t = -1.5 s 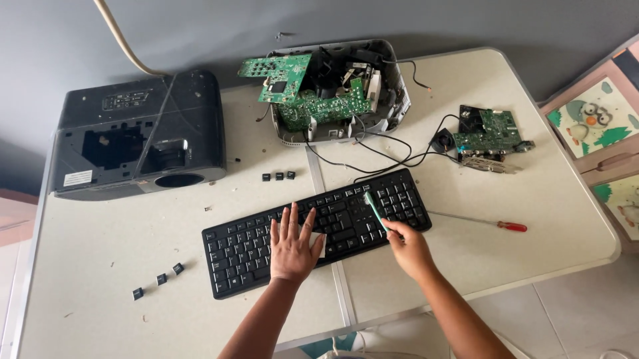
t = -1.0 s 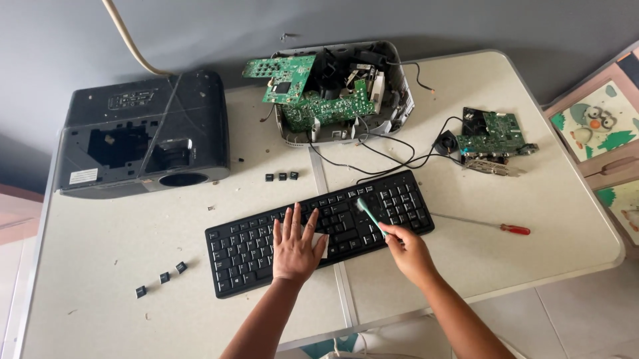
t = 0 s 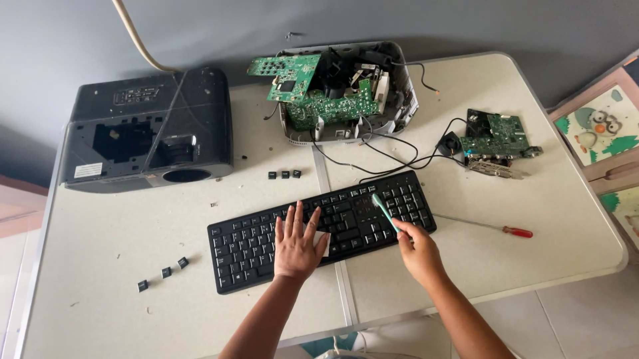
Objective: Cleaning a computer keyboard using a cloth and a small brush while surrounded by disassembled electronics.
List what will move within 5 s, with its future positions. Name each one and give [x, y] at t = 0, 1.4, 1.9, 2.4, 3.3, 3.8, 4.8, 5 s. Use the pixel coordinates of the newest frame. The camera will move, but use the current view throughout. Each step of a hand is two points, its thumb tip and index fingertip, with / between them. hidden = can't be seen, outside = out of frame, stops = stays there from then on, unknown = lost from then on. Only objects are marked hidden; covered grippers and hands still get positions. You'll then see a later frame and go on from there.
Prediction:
mint green toothbrush: [391, 221] [342, 229] [331, 241] [331, 241] [331, 241] [331, 241] [327, 237] [333, 237]
white cleaning cloth: [321, 243] [321, 243] [321, 243] [321, 243] [373, 195] [370, 201] [308, 237] [308, 237]
left hand: [328, 234]/[318, 207] [331, 237]/[324, 208] [331, 236]/[322, 208] [316, 234]/[306, 206] [300, 237]/[283, 211] [300, 239]/[283, 213] [297, 237]/[289, 215] [297, 236]/[289, 215]
right hand: [398, 238]/[391, 221] [356, 246]/[343, 230] unknown

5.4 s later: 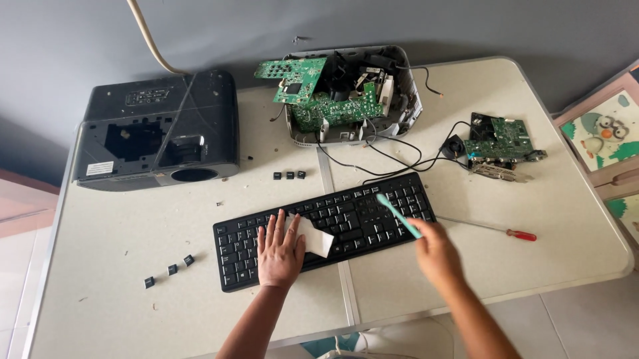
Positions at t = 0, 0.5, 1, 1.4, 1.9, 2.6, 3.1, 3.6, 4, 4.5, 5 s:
mint green toothbrush: [403, 220] [402, 218] [407, 210] [407, 222] [401, 222] [408, 199] [395, 200] [393, 210] [394, 211] [403, 205] [401, 207]
right hand: [421, 240]/[409, 219] [417, 230]/[406, 220] [426, 226]/[413, 216] [419, 235]/[411, 223] [414, 232]/[404, 221] [425, 195]/[414, 197] [411, 199]/[402, 198] [407, 212]/[400, 210] [410, 213]/[400, 214] [420, 217]/[406, 207] [418, 217]/[405, 209]

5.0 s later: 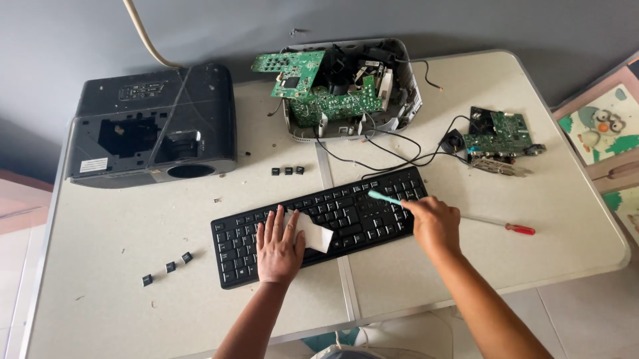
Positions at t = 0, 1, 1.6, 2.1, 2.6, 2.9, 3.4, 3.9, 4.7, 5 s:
mint green toothbrush: [399, 202] [397, 211] [391, 214] [399, 210] [401, 211] [401, 213] [402, 210] [399, 215] [403, 204] [370, 219]
right hand: [417, 213]/[403, 204] [406, 228]/[398, 213] [401, 230]/[394, 218] [408, 227]/[403, 213] [407, 228]/[406, 213] [415, 228]/[407, 216] [417, 226]/[409, 214] [411, 239]/[399, 218] [413, 235]/[405, 206] [385, 245]/[373, 220]

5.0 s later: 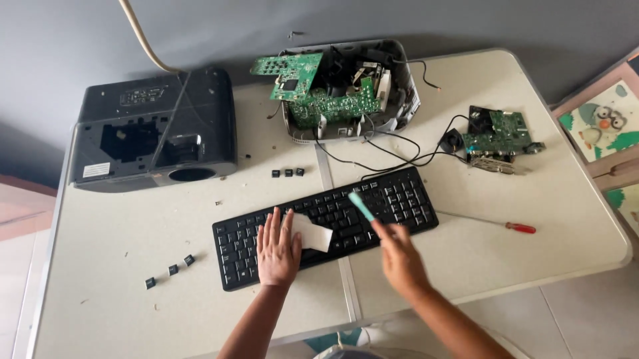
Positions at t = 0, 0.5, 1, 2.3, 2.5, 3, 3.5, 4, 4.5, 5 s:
mint green toothbrush: [371, 218] [270, 227] [276, 223] [282, 221] stops
white cleaning cloth: [313, 234] [311, 228] [392, 181] [351, 201] [396, 193] [333, 211] [391, 170] [419, 233] [416, 248] [413, 259]
left hand: [299, 235]/[292, 211] [282, 231]/[281, 221] [281, 231]/[285, 230] [287, 232]/[289, 231] [286, 232]/[288, 232] [287, 233]/[288, 232] [289, 233]/[289, 232] [288, 232]/[288, 231] [288, 233]/[287, 230] [290, 235]/[290, 235]
right hand: [387, 245]/[374, 220] [290, 249]/[283, 222] [380, 209]/[392, 182] [336, 241]/[347, 207] [382, 227]/[392, 204] [320, 258]/[328, 221] [375, 202]/[385, 175] [430, 264]/[419, 241] [430, 269]/[418, 251] [427, 252]/[425, 238]

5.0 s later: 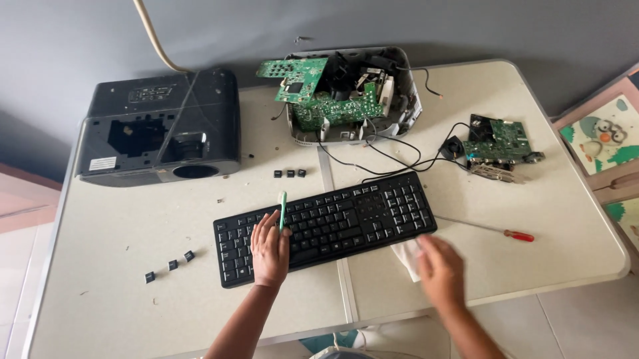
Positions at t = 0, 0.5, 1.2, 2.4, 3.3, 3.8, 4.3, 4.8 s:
mint green toothbrush: [282, 220] [284, 252] [324, 264] [365, 246] [383, 271] [381, 275] [343, 277] [335, 291]
red-handled screwdriver: [488, 228] [497, 236] [448, 247] stops
black keycap: [278, 174] [278, 174] [278, 174] [278, 174] [278, 174] [273, 175] [305, 278] [303, 288]
left hand: [286, 231]/[287, 232] [292, 264]/[301, 262] [330, 272]/[338, 257] [206, 253]/[195, 238] [245, 199]/[242, 183] [272, 178]/[267, 172] [307, 282]/[299, 262] [305, 288]/[294, 263]
right hand: [422, 251]/[420, 237] [487, 238]/[484, 231] [337, 296]/[335, 266] [372, 259]/[366, 251] [387, 279]/[384, 270] [389, 285]/[381, 275] [360, 288]/[354, 276] [348, 300]/[341, 293]

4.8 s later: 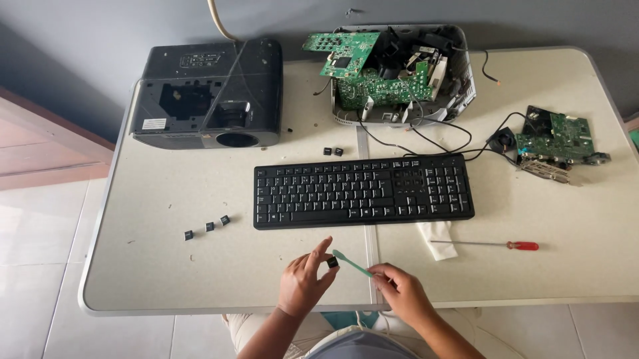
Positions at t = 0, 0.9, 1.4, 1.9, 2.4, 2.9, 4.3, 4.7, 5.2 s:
mint green toothbrush: [362, 270] [361, 269] [359, 276] [389, 265] [391, 263] [402, 266] stops
black keycap: [332, 262] [330, 254] [328, 254] [348, 218] hidden hidden hidden hidden hidden
left hand: [333, 263]/[326, 237] [322, 257]/[331, 247] [319, 257]/[329, 247] [347, 228]/[343, 213] [397, 183]/[399, 168] [405, 177]/[407, 151] [396, 176]/[396, 168] stops
right hand: [375, 281]/[368, 273] [375, 283]/[367, 281] [373, 286]/[366, 285] [400, 273]/[396, 265] [398, 271]/[396, 258] [411, 188]/[417, 180] [400, 172]/[400, 169] stops

